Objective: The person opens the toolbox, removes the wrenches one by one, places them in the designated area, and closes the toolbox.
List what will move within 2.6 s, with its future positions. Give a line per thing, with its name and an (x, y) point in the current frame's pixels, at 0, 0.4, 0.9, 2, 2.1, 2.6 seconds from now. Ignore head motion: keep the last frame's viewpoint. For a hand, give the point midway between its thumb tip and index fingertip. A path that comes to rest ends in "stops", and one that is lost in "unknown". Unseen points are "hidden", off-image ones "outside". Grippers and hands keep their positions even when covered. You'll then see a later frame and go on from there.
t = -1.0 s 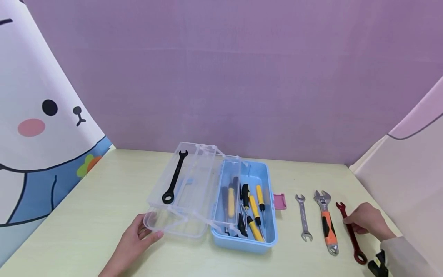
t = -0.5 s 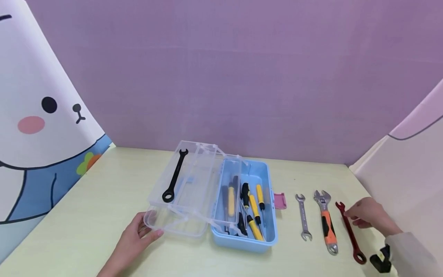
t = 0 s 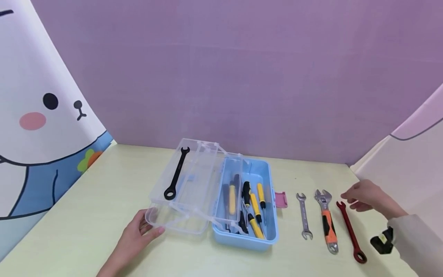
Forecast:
right hand: (342, 199) (329, 191) (310, 179) (268, 162) (265, 161) (247, 156)

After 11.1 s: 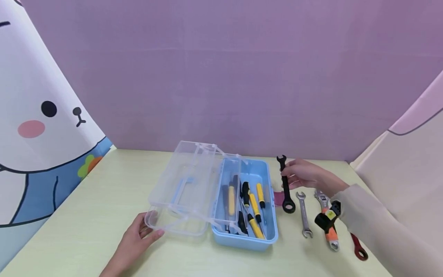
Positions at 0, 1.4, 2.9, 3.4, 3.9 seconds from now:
black combination wrench: hidden (336, 196) hidden hidden (373, 236)

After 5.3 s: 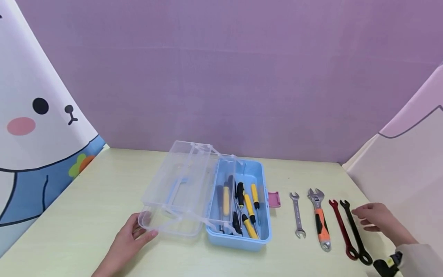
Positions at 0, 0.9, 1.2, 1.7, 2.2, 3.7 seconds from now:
right hand: (353, 214) (312, 204) (299, 201) (279, 200) (273, 198) (267, 194)

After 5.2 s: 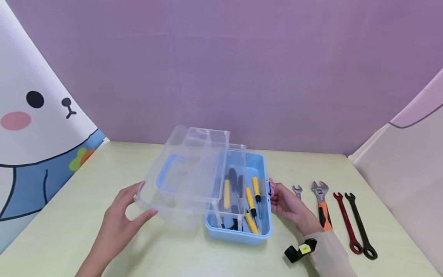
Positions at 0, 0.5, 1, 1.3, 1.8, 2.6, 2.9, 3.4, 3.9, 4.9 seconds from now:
blue toolbox with clear hinged lid: (209, 187) (216, 185) (226, 185) (230, 185) (234, 186) (235, 186) (237, 188) stops
left hand: (150, 198) (169, 188) (189, 184) (202, 187) (228, 191) (247, 200) (255, 206) (261, 213) (261, 219) (261, 219)

